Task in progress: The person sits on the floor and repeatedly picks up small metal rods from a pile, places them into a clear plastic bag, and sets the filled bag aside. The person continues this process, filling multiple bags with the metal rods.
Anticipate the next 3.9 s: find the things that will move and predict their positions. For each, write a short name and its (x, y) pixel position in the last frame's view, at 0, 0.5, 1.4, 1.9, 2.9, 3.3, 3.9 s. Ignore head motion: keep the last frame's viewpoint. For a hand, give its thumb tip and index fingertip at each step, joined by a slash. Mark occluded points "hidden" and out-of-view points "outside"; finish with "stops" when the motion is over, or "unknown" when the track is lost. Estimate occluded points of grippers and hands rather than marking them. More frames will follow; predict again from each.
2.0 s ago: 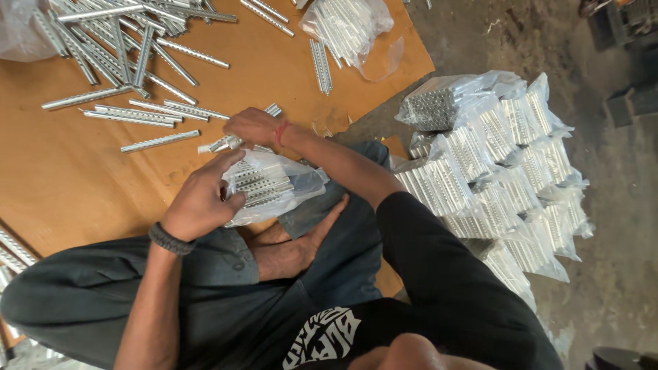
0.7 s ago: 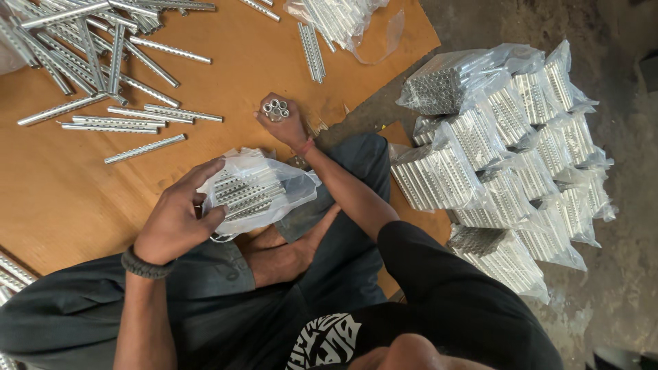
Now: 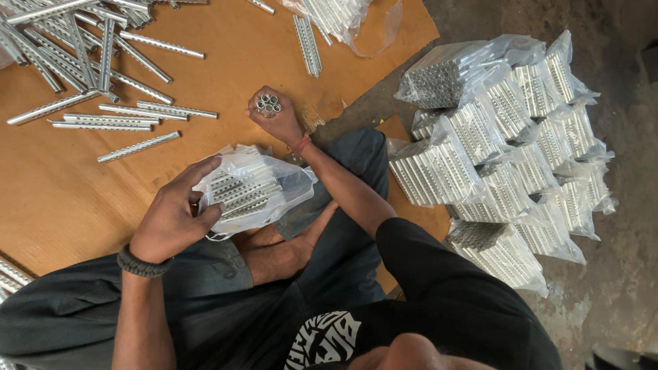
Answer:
clear plastic bag of metal rods: (252, 190) (249, 192) (245, 198) (235, 206) (225, 213) (224, 210) (239, 203)
bunch of perforated metal rods: (267, 104) (267, 108) (270, 104) (270, 107) (226, 200) (220, 211) hidden
left hand: (221, 209)/(219, 159) (218, 210)/(215, 161) (207, 211)/(216, 194) (182, 218)/(192, 186) (189, 234)/(202, 184) (194, 230)/(203, 175) (203, 220)/(205, 166)
right hand: (247, 112)/(255, 106) (246, 115)/(254, 112) (251, 115)/(258, 114) (252, 118)/(258, 115) (238, 211)/(227, 189) (239, 216)/(204, 193) (294, 58)/(312, 46)

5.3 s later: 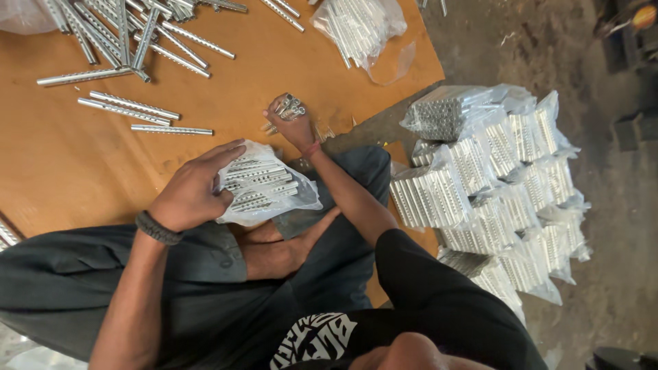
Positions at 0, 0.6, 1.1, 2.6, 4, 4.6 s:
clear plastic bag of metal rods: (262, 185) (262, 183) (247, 188) (260, 179) (267, 189) (257, 189)
bunch of perforated metal rods: (286, 111) (316, 135) (238, 186) hidden hidden hidden
bunch of perforated metal rods: hidden hidden hidden (169, 23) (296, 141) (239, 194)
left hand: (226, 196)/(243, 147) (219, 196)/(234, 144) (220, 211)/(233, 153) (226, 196)/(238, 149) (234, 212)/(239, 152) (230, 210)/(235, 151)
right hand: (265, 111)/(273, 109) (283, 157)/(295, 152) (248, 204)/(239, 166) (171, 38)/(181, 26) (264, 162)/(276, 155) (245, 203)/(230, 170)

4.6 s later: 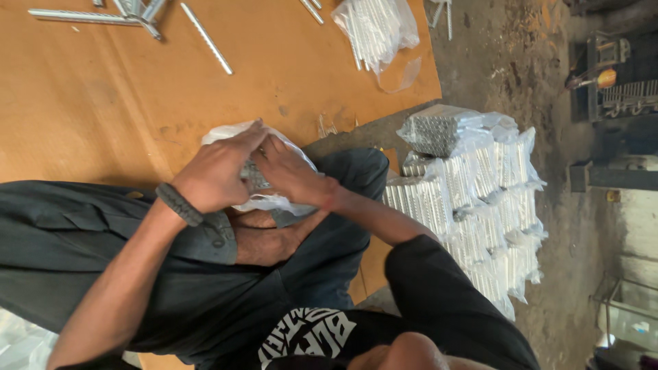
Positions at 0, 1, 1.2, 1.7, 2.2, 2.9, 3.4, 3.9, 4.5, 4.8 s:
clear plastic bag of metal rods: (259, 171) (249, 169) (249, 169) (249, 169) (249, 169) (249, 169) (249, 169) (249, 169) (273, 171) (259, 171)
bunch of perforated metal rods: hidden outside outside (322, 49) (315, 77) (309, 77) (312, 75) (314, 74) (355, 98) (270, 167)
left hand: (248, 185)/(262, 126) (144, 14)/outside (151, 31)/(123, 8) (180, 74)/(156, 53) (185, 88)/(165, 72) (191, 81)/(172, 65) (193, 81)/(174, 66) (196, 83)/(178, 67) (272, 161)/(275, 145) (242, 186)/(247, 145)
right hand: (256, 181)/(248, 144) outside outside (300, 43)/(308, 38) (295, 76)/(308, 71) (290, 74)/(299, 70) (293, 72)/(302, 70) (296, 70)/(308, 68) (331, 103)/(342, 95) (269, 180)/(269, 159)

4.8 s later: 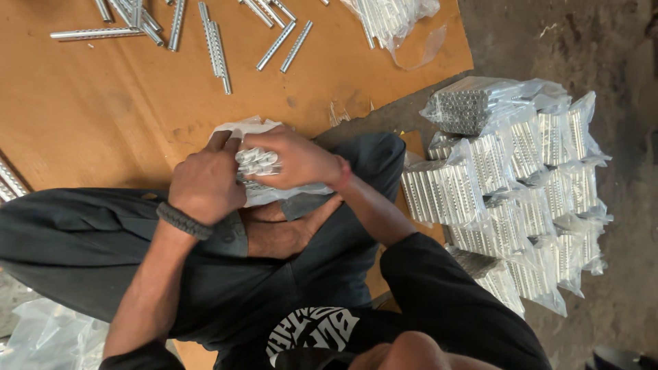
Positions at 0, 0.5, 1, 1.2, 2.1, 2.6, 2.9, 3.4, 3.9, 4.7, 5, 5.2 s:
bunch of perforated metal rods: (257, 162) (249, 174) (253, 163) hidden hidden hidden hidden hidden hidden hidden hidden hidden
bunch of perforated metal rods: hidden hidden hidden hidden (335, 0) (307, 62) (337, 50) (333, 63) (339, 54) (332, 54) stops
left hand: (233, 183)/(236, 142) (239, 184)/(240, 141) (237, 165)/(238, 116) (238, 151)/(240, 97) (240, 164)/(251, 119) (245, 166)/(261, 125) (243, 164)/(260, 122) (243, 168)/(262, 127) (243, 167)/(262, 128) (242, 165)/(261, 124) (244, 153)/(258, 108) (283, 170)/(278, 136)
right hand: (257, 175)/(256, 154) (254, 178)/(255, 160) (270, 168)/(253, 141) (271, 22)/(264, 0) (304, 16)/(312, 9) (293, 62)/(303, 67) (315, 54)/(326, 65) (318, 65)/(326, 73) (324, 54)/(328, 59) (312, 49)/(317, 51) stops

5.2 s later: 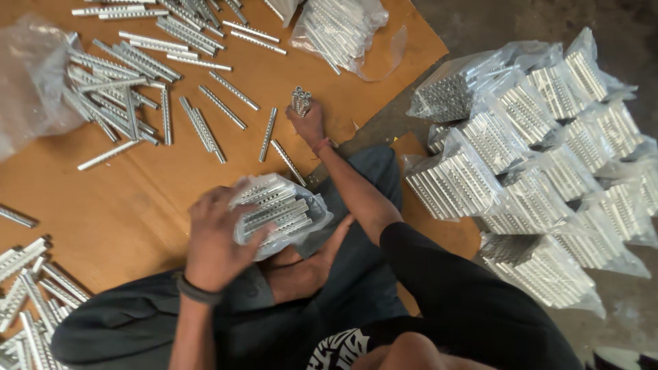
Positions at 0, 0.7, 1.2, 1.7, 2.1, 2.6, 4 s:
bunch of perforated metal rods: (301, 101) (302, 101) (309, 97) (317, 105) (312, 151) (276, 208) hidden
left hand: (269, 231)/(255, 204) (114, 344)/(119, 287) (99, 317)/(133, 284) (101, 333)/(132, 283) outside/(136, 286) outside/(147, 282) (90, 369)/(135, 278)
right hand: (283, 105)/(288, 108) (288, 105)/(295, 100) (291, 95)/(298, 93) (292, 98)/(300, 96) (283, 144)/(293, 139) (292, 209)/(278, 194) (217, 104)/(218, 82)

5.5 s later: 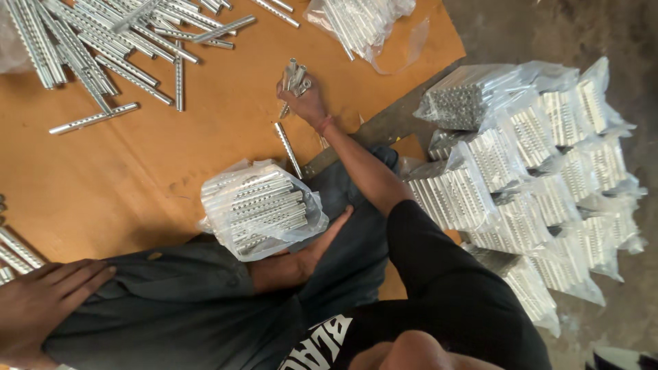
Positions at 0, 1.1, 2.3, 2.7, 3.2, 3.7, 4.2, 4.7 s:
clear plastic bag of metal rods: (262, 210) (262, 210) (262, 210) (254, 219) (260, 220) (266, 218) (264, 214) (247, 204)
bunch of perforated metal rods: (295, 80) (292, 82) (328, 193) (254, 227) (247, 229) (245, 223) hidden hidden
single perforated metal rod: (289, 149) (289, 149) (289, 149) (289, 149) (289, 149) (289, 149) (263, 113) hidden
left hand: (59, 365)/(109, 266) (59, 365)/(104, 270) (227, 248)/(217, 234) (214, 263)/(219, 233) (211, 254)/(213, 243) (190, 244)/(195, 237) (186, 235)/(187, 231) (177, 217)/(174, 213)
right hand: (286, 82)/(291, 74) (275, 89)/(280, 82) (299, 208)/(310, 198) (265, 238)/(266, 217) (237, 244)/(236, 226) (261, 213)/(252, 204) (254, 115)/(248, 99) (186, 28)/(188, 5)

